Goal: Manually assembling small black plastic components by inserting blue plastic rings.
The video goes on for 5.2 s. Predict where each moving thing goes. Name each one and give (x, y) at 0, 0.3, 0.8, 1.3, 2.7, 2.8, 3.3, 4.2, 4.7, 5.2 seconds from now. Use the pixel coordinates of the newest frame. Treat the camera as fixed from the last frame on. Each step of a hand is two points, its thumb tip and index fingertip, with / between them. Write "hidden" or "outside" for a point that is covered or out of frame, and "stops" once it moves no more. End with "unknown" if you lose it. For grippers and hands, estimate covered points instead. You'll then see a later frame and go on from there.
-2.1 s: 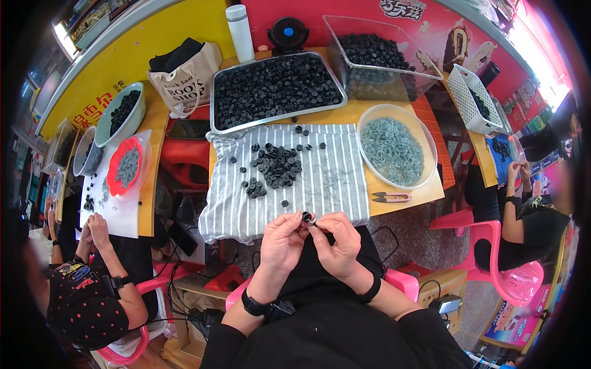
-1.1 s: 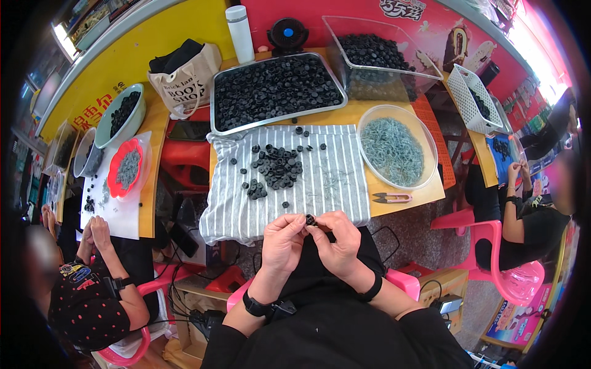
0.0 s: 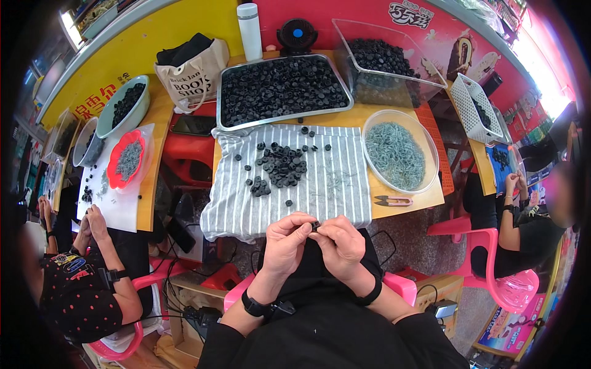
small black plastic disc: (288, 203) (288, 203) (288, 203) (288, 203) (288, 203) (288, 204) (308, 209) (308, 210) (308, 210) (313, 212)
left hand: (308, 227)/(311, 219) (308, 229)/(312, 222) (312, 231)/(315, 225) (309, 232)/(314, 227) (283, 220)/(288, 215) (281, 220)/(286, 215) (286, 221)/(289, 216) (301, 224)/(303, 220) (300, 225)/(302, 220) (286, 215)/(287, 211)
right hand: (310, 234)/(320, 231) (311, 237)/(320, 233) (312, 239)/(324, 229) (310, 241)/(321, 227) (312, 199)/(310, 192) (297, 208)/(297, 202) (314, 212)/(318, 209) (315, 206)/(314, 204) (316, 206)/(314, 206) (315, 215)/(307, 210)

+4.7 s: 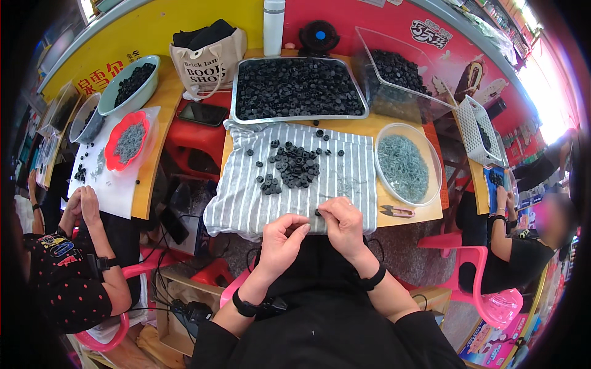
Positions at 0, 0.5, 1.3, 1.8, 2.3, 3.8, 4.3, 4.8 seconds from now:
small black plastic disc: (318, 213) (323, 215) (331, 218) (334, 219) (337, 219) hidden hidden hidden
small black plastic cap: hidden hidden hidden hidden (303, 208) (319, 224) (321, 226) (321, 229)
left hand: (306, 227)/(308, 222) (294, 216)/(295, 212) (286, 168)/(290, 163) (290, 208)/(295, 197) (297, 214)/(304, 201) (309, 227)/(318, 214) (313, 229)/(319, 218) (314, 231)/(321, 221)
right hand: (324, 210)/(322, 209) (321, 219)/(315, 213) (329, 224)/(331, 217) (327, 223)/(322, 214) (334, 225)/(339, 220) (323, 230)/(329, 225) (324, 233)/(329, 228) (322, 236)/(328, 231)

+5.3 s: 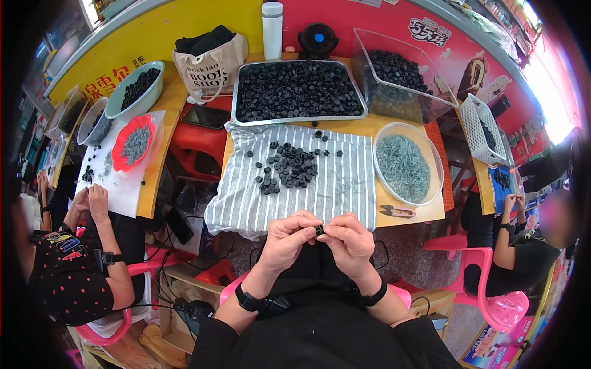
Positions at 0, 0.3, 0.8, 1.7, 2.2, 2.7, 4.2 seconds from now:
left hand: (313, 231)/(320, 223) (313, 230)/(321, 224) (313, 230)/(320, 226) (314, 229)/(318, 208) (293, 203)/(295, 193) (292, 198)/(295, 192) (287, 199)/(289, 192)
right hand: (319, 235)/(326, 229) (316, 237)/(327, 229) (318, 236)/(326, 235) (320, 237)/(319, 225) (366, 192)/(365, 180) (314, 177)/(307, 165) (341, 204)/(343, 201)

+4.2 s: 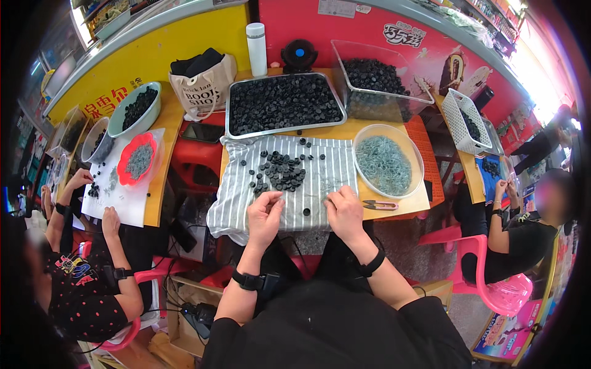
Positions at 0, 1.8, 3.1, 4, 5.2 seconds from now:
small black plastic disc: hidden (312, 211) (320, 212) (327, 212) (337, 208)
left hand: (279, 201)/(280, 195) (307, 217)/(310, 207) (312, 221)/(312, 205) (315, 219)/(317, 208) (315, 225)/(319, 217)
right hand: (328, 203)/(329, 200) (319, 212)/(320, 205) (327, 211)/(327, 202) (330, 212)/(330, 206) (341, 210)/(340, 203)

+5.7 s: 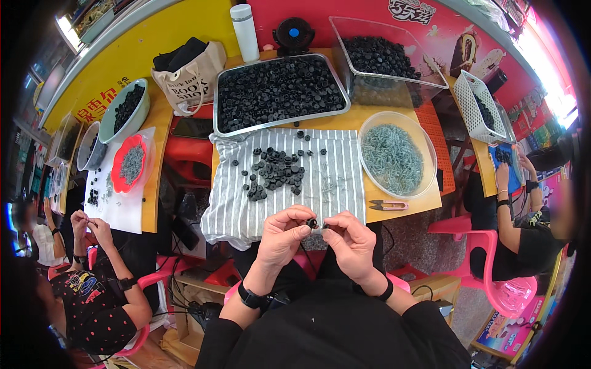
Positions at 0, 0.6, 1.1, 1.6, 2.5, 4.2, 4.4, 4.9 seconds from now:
small black plastic cap: (312, 223) (313, 226) (311, 225) (313, 228) (312, 228) (334, 218) (342, 216) hidden
left hand: (307, 231)/(308, 217) (308, 234)/(310, 221) (304, 232)/(307, 219) (306, 235)/(306, 223) (305, 232)/(308, 223) (305, 219)/(309, 203) (293, 211)/(295, 199) (288, 200)/(289, 192)
right hand: (325, 231)/(325, 221) (319, 232)/(319, 223) (315, 232)/(320, 227) (313, 235)/(322, 230) (309, 235)/(319, 230) (328, 221)/(331, 213) (342, 215)/(345, 206) (334, 142)/(330, 133)

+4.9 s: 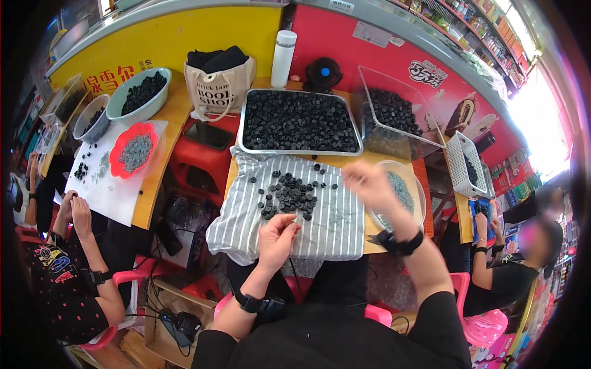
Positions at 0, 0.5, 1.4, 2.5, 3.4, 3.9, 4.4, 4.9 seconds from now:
small black plastic disc: hidden hidden (312, 225) (332, 241) stops
left hand: (294, 225)/(295, 217) (294, 228)/(297, 222) (293, 229)/(296, 222) (306, 228)/(307, 226) (307, 239)/(312, 227) (328, 243)/(329, 231) (324, 240)/(327, 236) (325, 234)/(325, 233)
right hand: (348, 179)/(346, 170) (308, 201)/(307, 192) (315, 223)/(312, 218) (334, 233)/(336, 231) (329, 229)/(332, 227) (332, 228)/(330, 229) (332, 233)/(331, 234) (338, 238)/(339, 236)

